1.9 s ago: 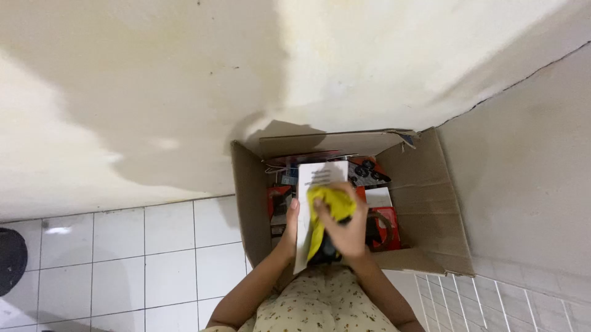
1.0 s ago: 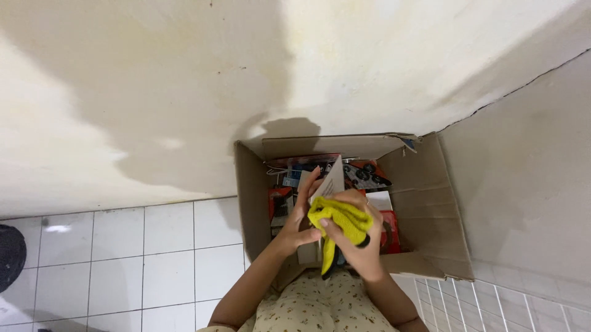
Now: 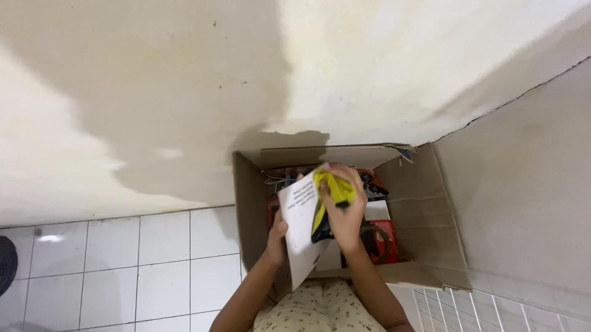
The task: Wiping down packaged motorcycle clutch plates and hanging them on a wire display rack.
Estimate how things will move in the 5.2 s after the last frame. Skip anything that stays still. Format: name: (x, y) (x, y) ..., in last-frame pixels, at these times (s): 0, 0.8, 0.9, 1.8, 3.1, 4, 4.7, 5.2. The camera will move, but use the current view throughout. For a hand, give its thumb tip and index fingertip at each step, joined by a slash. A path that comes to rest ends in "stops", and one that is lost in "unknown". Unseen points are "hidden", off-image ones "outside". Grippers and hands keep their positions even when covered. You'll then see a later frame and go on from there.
red and black clutch plate package with white back: (307, 226) (309, 229) (310, 229) (298, 186) (283, 206) (292, 208) (295, 207) (297, 208)
yellow cleaning cloth: (332, 195) (347, 187) (347, 183) (344, 255) (306, 205) (305, 216) (316, 232) (322, 226)
left hand: (284, 223)/(301, 198) (286, 224)/(306, 192) (291, 227)/(315, 188) (275, 203)/(271, 168) (256, 218)/(283, 186) (263, 217)/(294, 193) (262, 209)/(301, 186) (267, 209)/(293, 201)
right hand: (321, 186)/(325, 174) (338, 177)/(339, 168) (340, 171)/(343, 163) (340, 245)/(352, 232) (302, 211)/(299, 186) (303, 211)/(301, 186) (304, 241)/(296, 226) (314, 235)/(306, 221)

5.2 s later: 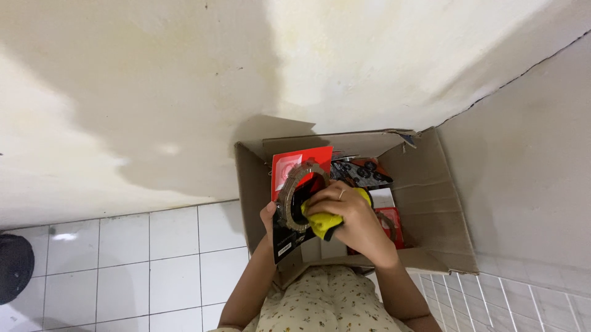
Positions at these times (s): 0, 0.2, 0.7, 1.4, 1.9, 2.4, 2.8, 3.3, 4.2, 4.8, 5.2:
red and black clutch plate package with white back: (300, 201) (301, 201) (301, 199) (296, 201) (298, 199) (293, 200) (276, 194) (267, 194) (279, 193) (301, 194) (301, 216)
yellow cleaning cloth: (325, 219) (327, 198) (313, 217) (310, 220) (325, 194) (350, 218) (324, 226) (318, 227) (307, 269) (316, 240) (322, 219)
left hand: (270, 203)/(296, 194) (273, 202)/(295, 194) (268, 201)/(300, 190) (262, 199)/(289, 186) (276, 205)/(300, 196) (260, 213)/(318, 166) (260, 189)/(305, 160) (261, 180)/(294, 159) (278, 189)/(285, 159) (289, 251)/(294, 184) (283, 235)/(296, 190)
right hand: (317, 229)/(308, 215) (324, 209)/(316, 186) (300, 218)/(297, 203) (302, 225)/(302, 209) (317, 191)/(322, 173) (342, 219)/(343, 204) (312, 221)/(316, 205) (309, 222)/(313, 207) (281, 253)/(294, 239) (306, 217)/(311, 194) (305, 203)/(309, 193)

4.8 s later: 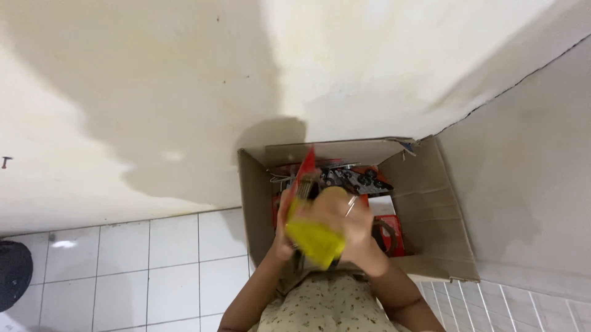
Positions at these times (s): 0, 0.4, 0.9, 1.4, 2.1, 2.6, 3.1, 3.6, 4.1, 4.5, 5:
red and black clutch plate package with white back: (301, 196) (300, 219) (299, 219) (295, 219) (292, 209) (282, 203) (290, 205) (292, 208) (298, 208) (294, 193) (301, 210)
yellow cleaning cloth: (315, 238) (321, 218) (323, 211) (337, 194) (337, 193) (335, 222) (343, 202) (317, 217) (337, 231) (313, 253) (354, 262)
left hand: (289, 251)/(294, 187) (283, 238)/(295, 193) (278, 229)/(299, 193) (283, 230)/(313, 185) (242, 234)/(277, 193) (227, 237)/(265, 197) (265, 219)/(305, 173) (268, 219)/(306, 177) (268, 217)/(292, 206) (292, 198)/(276, 173) (236, 195)/(280, 167)
right hand: (305, 215)/(310, 193) (305, 202)/(308, 193) (304, 206)/(303, 194) (321, 185)/(325, 174) (328, 188)/(331, 173) (328, 220)/(334, 206) (336, 195)/(346, 185) (303, 227)/(294, 210) (318, 226)/(319, 215) (290, 266)/(303, 254) (369, 221)/(373, 212)

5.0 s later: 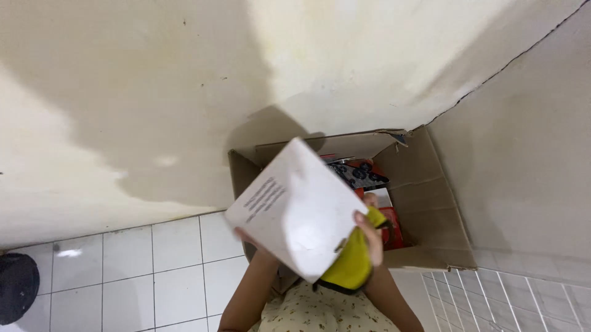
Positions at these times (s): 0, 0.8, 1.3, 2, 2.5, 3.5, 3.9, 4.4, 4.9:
red and black clutch plate package with white back: (295, 210) (277, 201) (271, 200) (267, 199) (265, 202) (271, 202) (281, 202) (301, 201) (310, 206)
yellow cleaning cloth: (351, 260) (333, 198) (321, 212) (304, 247) (296, 271) (281, 274) (293, 240) (288, 244) (299, 221)
left hand: (229, 199)/(273, 168) (222, 213)/(256, 181) (218, 212)/(251, 177) (215, 213)/(245, 176) (213, 216)/(242, 177) (228, 216)/(269, 182) (240, 222)/(275, 187) (262, 219)/(285, 222) (291, 213)/(307, 200)
right hand: (364, 218)/(368, 209) (326, 231)/(327, 238) (318, 236)/(307, 218) (294, 244)/(291, 235) (298, 237)/(300, 230) (285, 254)/(280, 250) (287, 228)/(287, 214) (279, 230)/(283, 216) (282, 211)/(285, 196)

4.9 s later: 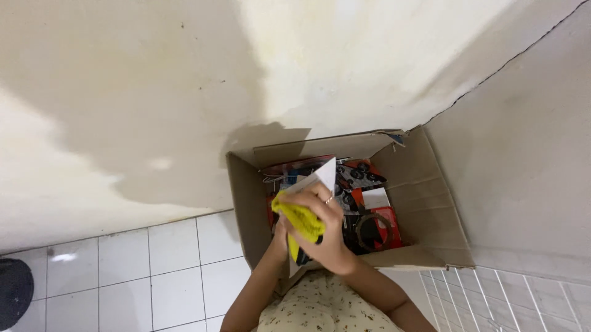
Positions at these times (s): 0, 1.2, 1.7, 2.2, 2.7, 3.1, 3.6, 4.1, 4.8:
red and black clutch plate package with white back: (309, 207) (291, 217) (293, 228) (303, 231) (282, 208) (301, 223) (288, 210) (309, 212) (320, 177)
yellow cleaning cloth: (299, 221) (330, 195) (301, 198) (327, 191) (282, 276) (327, 206) (307, 254) (291, 240) (365, 227)
left hand: (290, 214)/(306, 201) (264, 222)/(291, 198) (264, 226)/(294, 209) (280, 230)/(302, 213) (247, 214)/(271, 196) (269, 220)/(299, 209) (245, 209)/(275, 191) (278, 212)/(298, 200) (268, 203)/(264, 177)
right hand: (283, 212)/(286, 197) (320, 180)/(326, 173) (281, 193)/(290, 179) (318, 175)/(322, 168) (267, 284)/(272, 269) (316, 193)/(319, 188) (296, 249)/(296, 241) (277, 231)/(283, 220) (366, 205)/(369, 200)

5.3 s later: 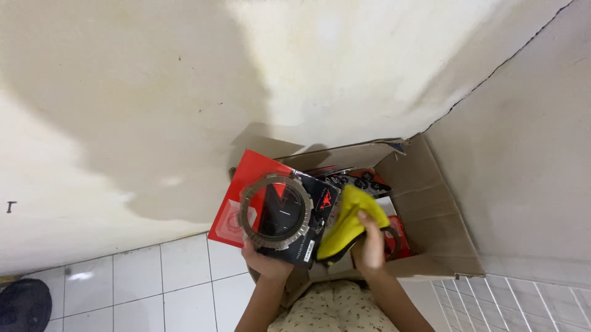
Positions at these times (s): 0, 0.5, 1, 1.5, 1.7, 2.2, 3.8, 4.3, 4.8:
red and black clutch plate package with white back: (275, 209) (273, 216) (272, 208) (296, 217) (285, 216) (317, 253) (379, 284) outside outside
yellow cleaning cloth: (351, 219) (326, 217) (297, 273) (309, 224) (306, 245) (330, 226) hidden hidden hidden
left hand: (247, 237)/(263, 208) (235, 231)/(257, 205) (231, 233)/(255, 206) (270, 240)/(290, 220) (251, 231)/(280, 215) (285, 234)/(300, 231) unknown
right hand: (359, 218)/(347, 204) (326, 222)/(318, 200) (291, 273)/(283, 255) (304, 217)/(304, 200) (301, 255)/(285, 240) (319, 225)/(318, 208) (422, 330)/(418, 318) outside outside

